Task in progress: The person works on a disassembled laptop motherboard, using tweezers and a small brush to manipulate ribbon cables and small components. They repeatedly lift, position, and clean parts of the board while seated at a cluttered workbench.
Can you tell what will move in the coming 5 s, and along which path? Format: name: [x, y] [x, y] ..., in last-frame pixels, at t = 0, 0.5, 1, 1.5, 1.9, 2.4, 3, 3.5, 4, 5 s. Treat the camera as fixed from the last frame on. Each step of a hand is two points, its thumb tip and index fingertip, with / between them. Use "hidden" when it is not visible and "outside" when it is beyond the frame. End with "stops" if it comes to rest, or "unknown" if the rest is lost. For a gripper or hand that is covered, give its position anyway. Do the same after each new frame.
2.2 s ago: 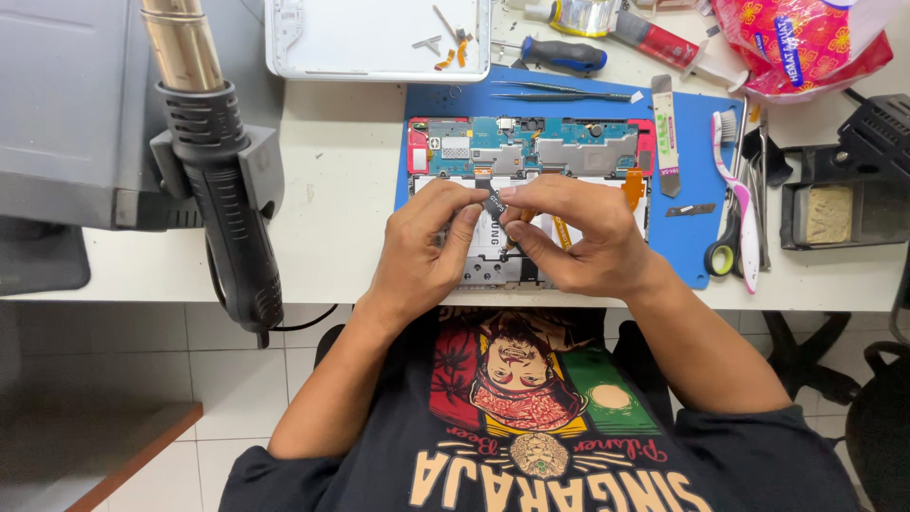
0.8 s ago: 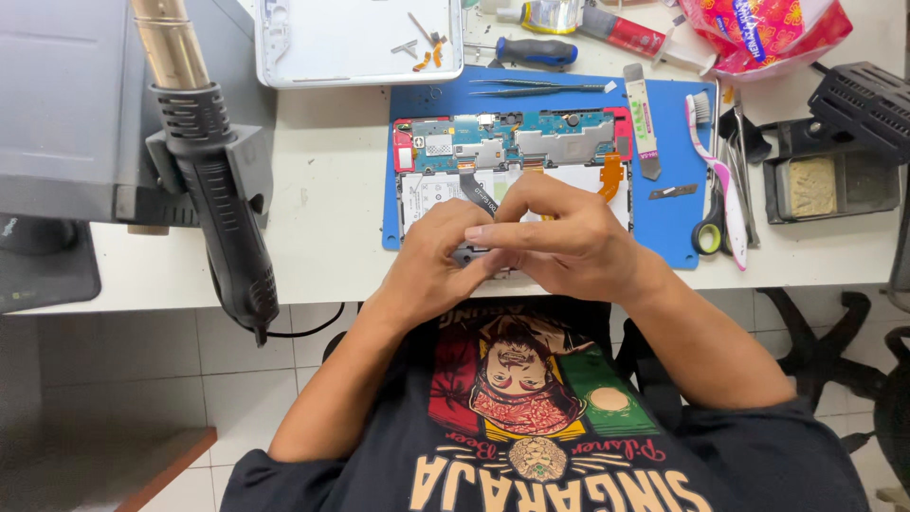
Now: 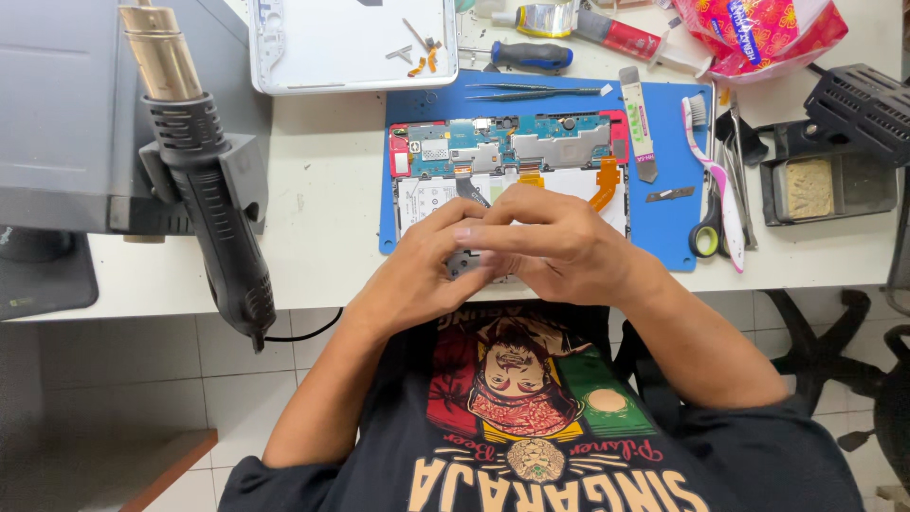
gold precision screwdriver: hidden hidden hidden [542, 185] [565, 167] [571, 163] [580, 197] hidden hidden hidden
left hand: [508, 264]/[506, 241] [476, 260]/[501, 248] [460, 252]/[492, 249] [490, 243]/[498, 228] [501, 226]/[502, 227] [517, 207]/[524, 205] [521, 248]/[531, 231] [521, 254]/[531, 232] [505, 238]/[530, 222] [553, 257]/[541, 242]
right hand: [488, 248]/[460, 243] [489, 259]/[459, 249] [490, 245]/[462, 227] [548, 184]/[550, 133] [577, 162]/[591, 106] [578, 160]/[593, 107] [568, 195]/[572, 164] [556, 222]/[549, 214] [546, 242]/[540, 244] [548, 251]/[542, 244]

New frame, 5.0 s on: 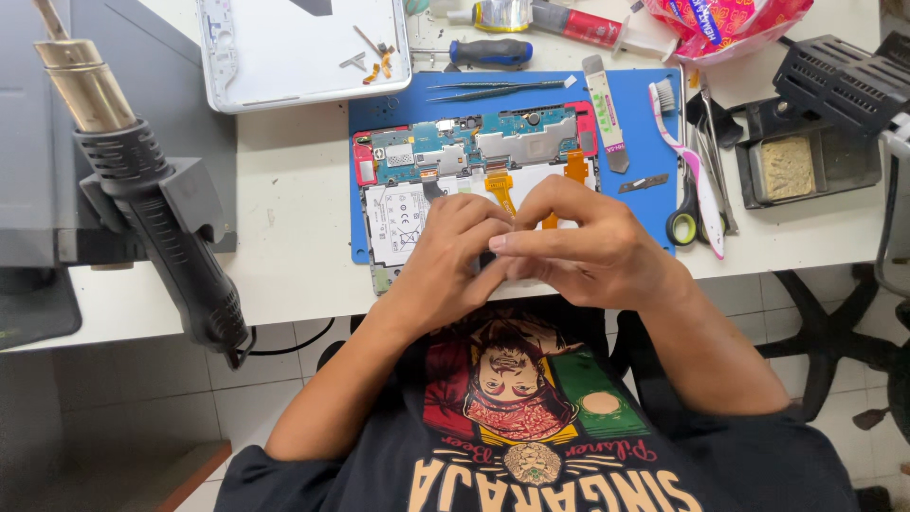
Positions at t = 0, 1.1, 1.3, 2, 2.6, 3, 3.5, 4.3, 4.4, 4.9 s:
gold precision screwdriver: hidden hidden hidden hidden [516, 239] [523, 230] [550, 193] [613, 171] [635, 175] [674, 190]
left hand: [523, 257]/[511, 243] [512, 268]/[502, 232] [508, 270]/[501, 229] [505, 272]/[498, 232] [505, 271]/[497, 233] [505, 272]/[503, 228] [505, 251]/[507, 228] [554, 210]/[552, 206] [560, 210]/[562, 199] [604, 261]/[601, 235]
right hand: [507, 255]/[499, 249] [515, 241]/[495, 239] [510, 245]/[480, 234] [514, 243]/[483, 229] [511, 250]/[480, 222] [520, 231]/[500, 208] [547, 197]/[549, 147] [613, 169]/[639, 114] [637, 173]/[668, 115] [668, 181]/[688, 149]

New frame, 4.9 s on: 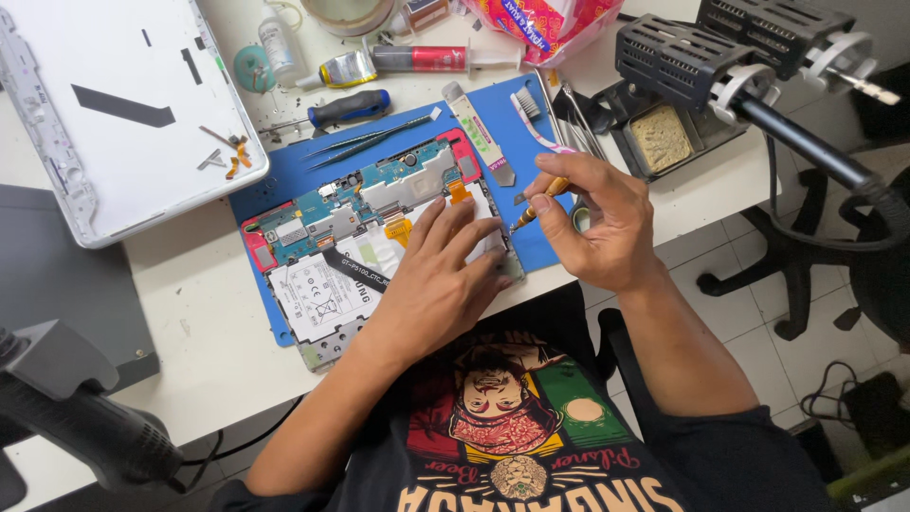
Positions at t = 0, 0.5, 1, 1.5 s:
right hand: [534, 196]/[538, 163] [529, 198]/[527, 167] [524, 205]/[517, 178] [523, 204]/[517, 180]

